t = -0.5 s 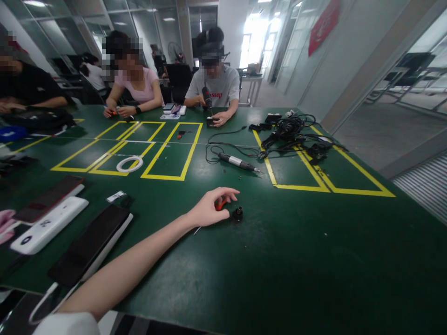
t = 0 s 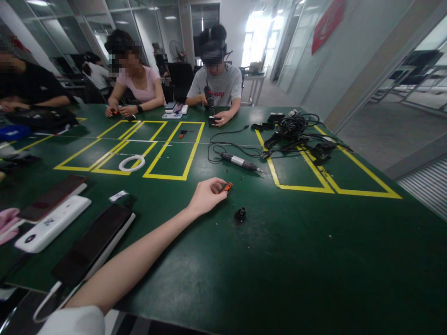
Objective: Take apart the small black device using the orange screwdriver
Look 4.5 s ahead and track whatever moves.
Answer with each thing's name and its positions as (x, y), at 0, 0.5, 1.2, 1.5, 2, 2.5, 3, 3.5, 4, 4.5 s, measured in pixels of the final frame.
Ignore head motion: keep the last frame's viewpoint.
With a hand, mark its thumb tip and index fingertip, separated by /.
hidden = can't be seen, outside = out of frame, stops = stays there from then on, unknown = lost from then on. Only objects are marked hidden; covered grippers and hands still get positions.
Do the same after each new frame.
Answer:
orange and black screwdriver: (223, 190) (243, 185) (269, 184) (256, 187) (257, 197) (250, 192) (261, 187) (259, 183) (266, 186) (266, 186)
left hand: (224, 192)/(226, 185) (250, 190)/(243, 167) (236, 227)/(245, 207) (240, 226)/(239, 215) (239, 226)/(241, 212) (240, 225)/(242, 212) stops

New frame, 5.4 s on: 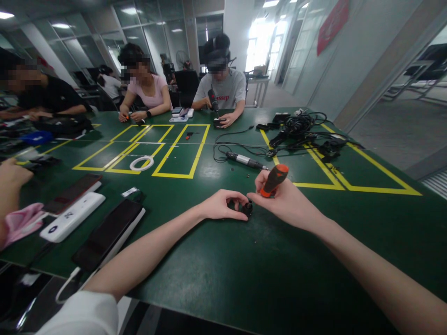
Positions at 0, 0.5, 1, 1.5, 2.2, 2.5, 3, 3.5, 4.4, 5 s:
orange and black screwdriver: (272, 182) (269, 184) (276, 181) (273, 181) (264, 176) (274, 183) (267, 180) (277, 184) (270, 183) (259, 183)
right hand: (246, 195)/(260, 193) (247, 205)/(256, 203) (247, 197)/(250, 196) (254, 198)/(249, 190) (251, 195)/(249, 194) (252, 197)/(249, 193) (254, 201)/(249, 190) (254, 198)/(250, 193) (251, 197)/(246, 189) (249, 199)/(249, 201)

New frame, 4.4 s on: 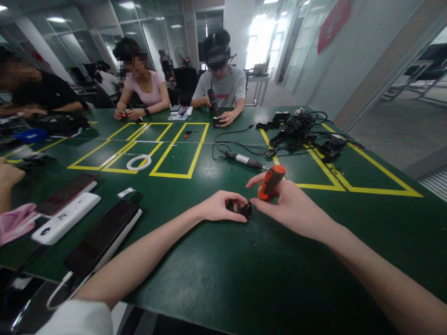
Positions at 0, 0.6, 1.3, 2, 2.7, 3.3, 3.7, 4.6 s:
orange and black screwdriver: (270, 184) (259, 184) (274, 180) (275, 186) (282, 193) (278, 188) (271, 184) (280, 183)
right hand: (251, 199)/(246, 190) (249, 201)/(249, 203) (257, 201)/(245, 183) (259, 206)/(250, 193) (249, 200)/(253, 201) (253, 197)/(259, 197) (252, 203)/(260, 203) (247, 195)/(253, 198)

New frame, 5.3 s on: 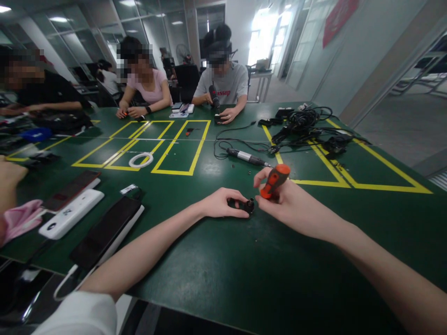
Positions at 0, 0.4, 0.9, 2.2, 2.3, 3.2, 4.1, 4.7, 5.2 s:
right hand: (258, 200)/(254, 191) (251, 191)/(255, 193) (252, 190)/(256, 193) (254, 194)/(252, 189) (254, 192)/(255, 191) (255, 194)/(254, 190) (256, 195)/(253, 188) (254, 192)/(253, 192) (256, 198)/(252, 191)

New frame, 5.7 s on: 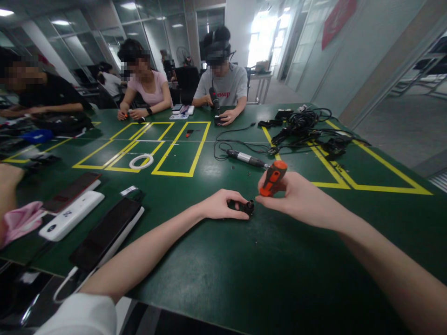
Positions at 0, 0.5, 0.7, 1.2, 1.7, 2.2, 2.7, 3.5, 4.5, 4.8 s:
orange and black screwdriver: (272, 180) (273, 178) (272, 180) (277, 185) (279, 187) (272, 180) (271, 178) (276, 183) (274, 179) (273, 179)
right hand: (257, 201)/(261, 198) (258, 200)/(253, 189) (253, 200)/(251, 193) (261, 201)/(252, 197) (260, 203)/(253, 195) stops

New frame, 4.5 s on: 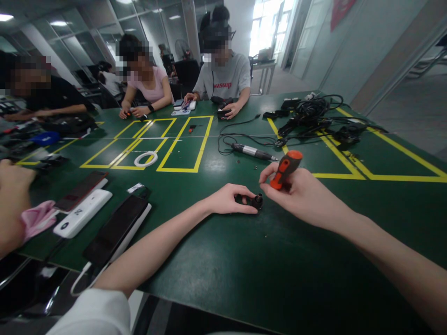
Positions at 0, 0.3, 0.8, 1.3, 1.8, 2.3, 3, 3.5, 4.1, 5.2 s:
orange and black screwdriver: (284, 171) (283, 171) (282, 172) (280, 174) (276, 176) (280, 178) (278, 178) (281, 171) (295, 169) (296, 166)
right hand: (262, 187)/(261, 187) (265, 190)/(261, 186) (266, 191)/(259, 186) (263, 192)/(261, 185) (259, 197)/(263, 183) (264, 202)/(256, 180) (269, 193)/(261, 160) (281, 159)/(271, 162) (291, 153)/(288, 170) (286, 152)/(294, 186)

